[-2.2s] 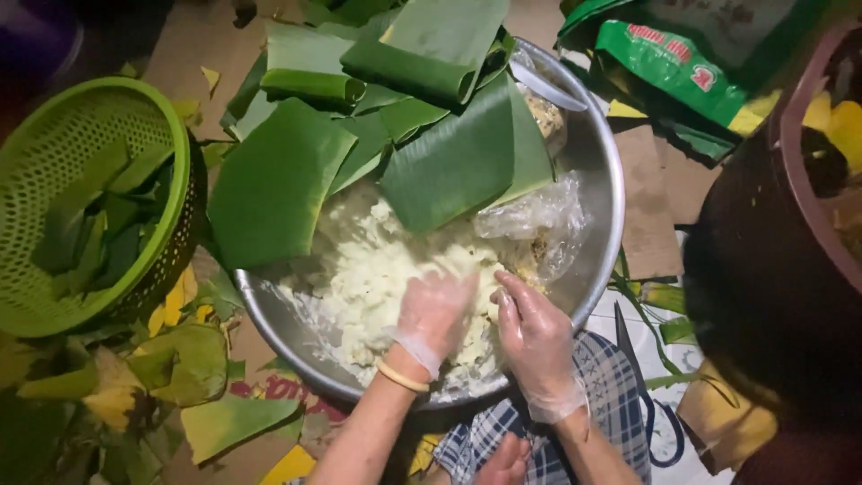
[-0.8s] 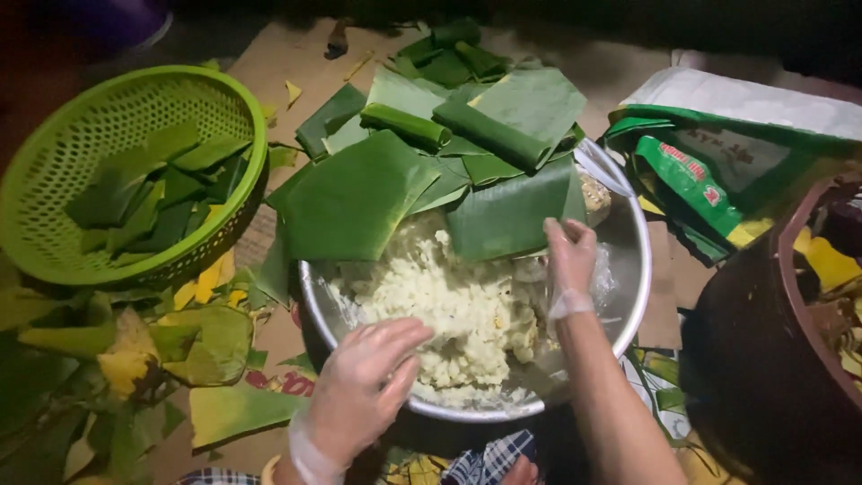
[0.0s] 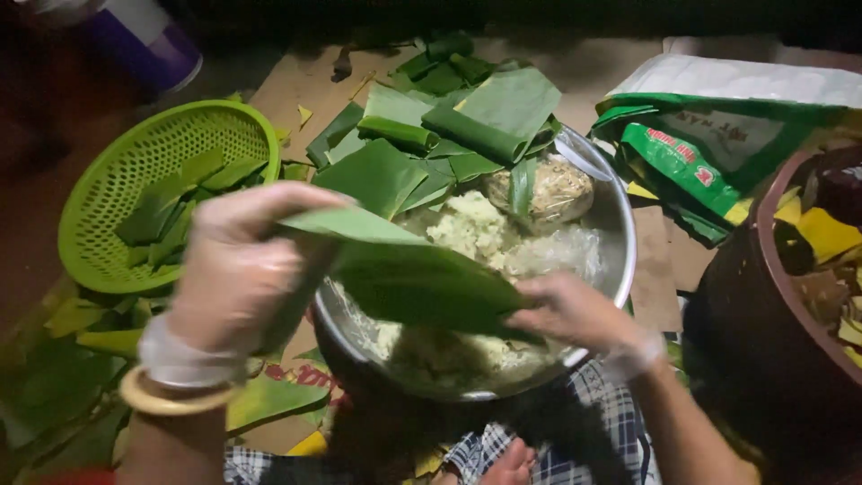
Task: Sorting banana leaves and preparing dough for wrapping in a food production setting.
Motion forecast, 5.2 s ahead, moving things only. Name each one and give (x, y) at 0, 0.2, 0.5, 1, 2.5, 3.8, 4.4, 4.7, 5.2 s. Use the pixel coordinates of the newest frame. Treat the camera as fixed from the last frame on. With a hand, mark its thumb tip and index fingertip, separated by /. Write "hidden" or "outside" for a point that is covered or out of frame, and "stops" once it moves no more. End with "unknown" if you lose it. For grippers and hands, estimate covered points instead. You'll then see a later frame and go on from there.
large glossy banana leaf: (411, 276) (453, 338) (482, 395) (481, 400) (432, 398) (445, 437) (456, 427) (446, 421) (445, 423)
left hand: (307, 255)/(348, 208) (319, 300)/(334, 279) (379, 355)/(386, 335) (393, 367)/(392, 347) (430, 377)/(419, 346) (429, 386)/(436, 363) (440, 390)/(452, 362) (423, 417)/(429, 397) (420, 408)/(432, 389)
right hand: (523, 322)/(512, 310) (593, 298)/(598, 309) (557, 321)/(553, 299) (474, 336)/(476, 333) (617, 267)/(620, 258) (440, 389)/(454, 370) (455, 368)/(472, 360) (552, 355)/(553, 334) (652, 483)/(655, 475)

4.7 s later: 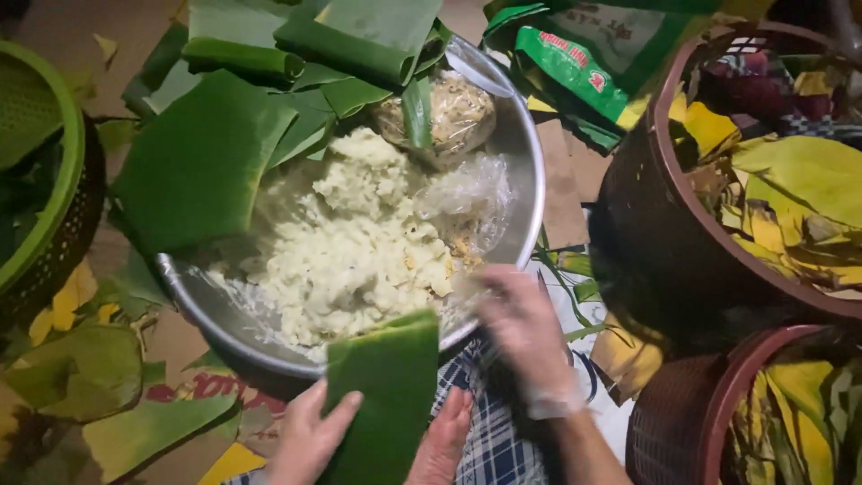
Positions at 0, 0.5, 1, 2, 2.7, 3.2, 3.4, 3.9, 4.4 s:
large glossy banana leaf: (381, 401) (380, 407) (387, 412) (409, 464) outside (496, 443) (470, 394) (401, 328) (388, 336)
five-sided banana leaf piece: (202, 162) (202, 162) (202, 162) (202, 162) (202, 162) (202, 162) (202, 162) (224, 157) (295, 133)
black scissors: (579, 366) (579, 366) (579, 350) (544, 464) outside (605, 349) (560, 295) (560, 295) hidden
left hand: (355, 403)/(359, 377) (348, 399)/(359, 371) (352, 405)/(363, 372) (376, 439)/(409, 406) outside (445, 440)/(450, 395) (418, 413)/(428, 381) (187, 252)/(146, 189) (257, 209)/(245, 156)
right hand: (483, 309)/(481, 284) (584, 388)/(585, 380) (484, 384)/(476, 389) (584, 467)/(568, 438) outside/(535, 467) (600, 384)/(617, 354) (505, 376)/(511, 351) (406, 304)/(406, 287) (388, 306)/(392, 297)

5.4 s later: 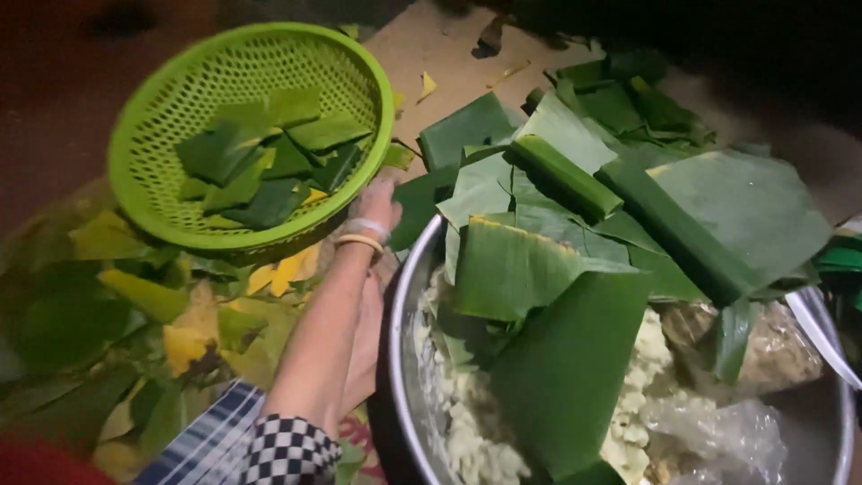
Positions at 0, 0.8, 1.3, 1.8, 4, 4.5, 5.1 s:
large glossy banana leaf: hidden hidden (559, 474) outside hidden hidden outside
five-sided banana leaf piece: (572, 364) (572, 364) (572, 364) (572, 364) (572, 364) (583, 347) (709, 281)
folded yellow-edged banana leaf: (420, 205) (405, 138) (474, 306) (482, 406) (524, 290) (505, 275) (647, 156)
left hand: (403, 200)/(398, 184) (386, 158)/(385, 160) (499, 397)/(471, 418) outside (507, 384)/(553, 311) (529, 391)/(577, 330) (622, 266)/(656, 260)

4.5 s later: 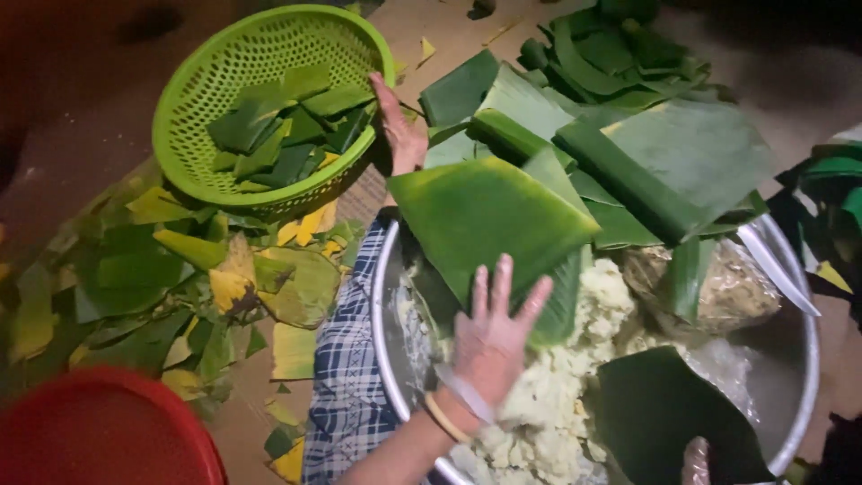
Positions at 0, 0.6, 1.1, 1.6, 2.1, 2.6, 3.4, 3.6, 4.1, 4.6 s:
large glossy banana leaf: hidden (679, 418) (761, 393) (623, 216) stops
five-sided banana leaf piece: (555, 290) (674, 217) (685, 264) stops
folded yellow-edged banana leaf: (488, 226) (621, 91) (599, 146) stops
small square banana leaf: hidden hidden (471, 301) (474, 296) (464, 326) (528, 364) (538, 226) stops
lump of pale dough: hidden hidden hidden hidden hidden hidden (516, 375) (560, 370) (576, 405) (514, 377)
left hand: (507, 332)/(546, 274) (584, 209)/(615, 201) (424, 298)/(425, 257) (421, 293)/(433, 267) (429, 308)/(430, 311) (432, 365)/(447, 314) (466, 264)/(453, 220) (426, 331)/(429, 302) (513, 349)/(521, 324) (515, 330)/(543, 328)

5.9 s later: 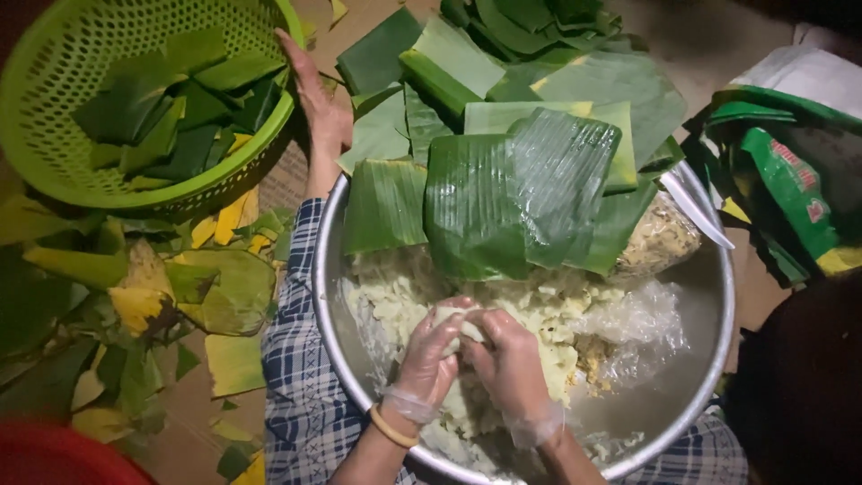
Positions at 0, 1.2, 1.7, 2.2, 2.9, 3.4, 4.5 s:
lump of pale dough: (458, 330) (454, 347) (429, 343) (437, 349) (445, 329) (456, 334) (439, 331)
left hand: (461, 322)/(465, 306) (457, 334)/(461, 308) (433, 319)/(433, 298) (437, 320)/(435, 297) (420, 303)/(439, 290) (462, 324)/(447, 282) (437, 321)/(433, 285)
right hand: (461, 344)/(455, 324) (476, 359)/(470, 351) (640, 344)/(627, 322) (750, 347)/(737, 329) (610, 341)/(601, 335) (658, 350)/(657, 333) (461, 340)/(478, 299)

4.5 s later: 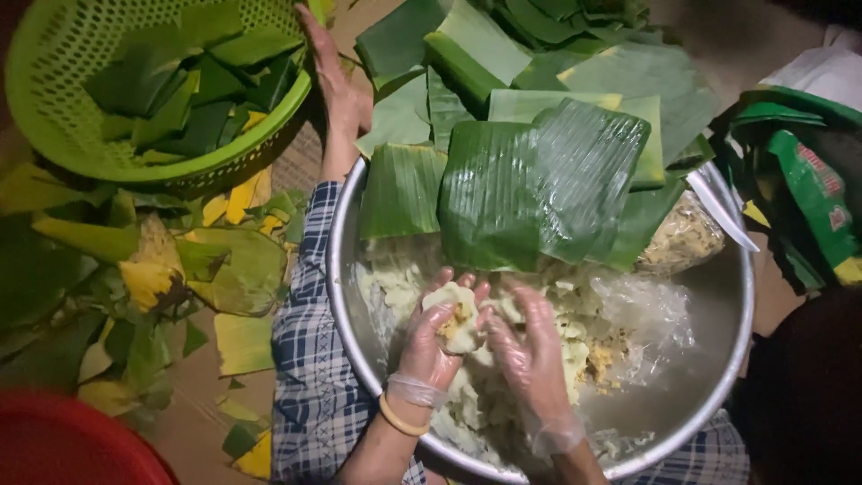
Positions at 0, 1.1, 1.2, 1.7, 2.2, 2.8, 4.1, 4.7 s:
small square banana leaf: (489, 195) (489, 195) (489, 195) (489, 195) (489, 195) (499, 195) (445, 289) (477, 352)
lump of pale dough: (455, 318) (471, 328) (475, 318) (478, 331) (479, 376) (534, 404) (453, 332) (467, 374)
left hand: (454, 308)/(450, 270) (467, 315)/(468, 288) (471, 310)/(474, 283) (463, 307)/(482, 291) (475, 318)/(499, 282) (475, 211)/(443, 182) (410, 306)/(430, 295) (448, 336)/(478, 313)
right hand: (481, 327)/(497, 287) (465, 358)/(461, 324) (469, 363)/(468, 330) (519, 370)/(530, 308) (493, 377)/(481, 335) (527, 374)/(523, 374) (467, 356)/(467, 301) (519, 332)/(515, 298)

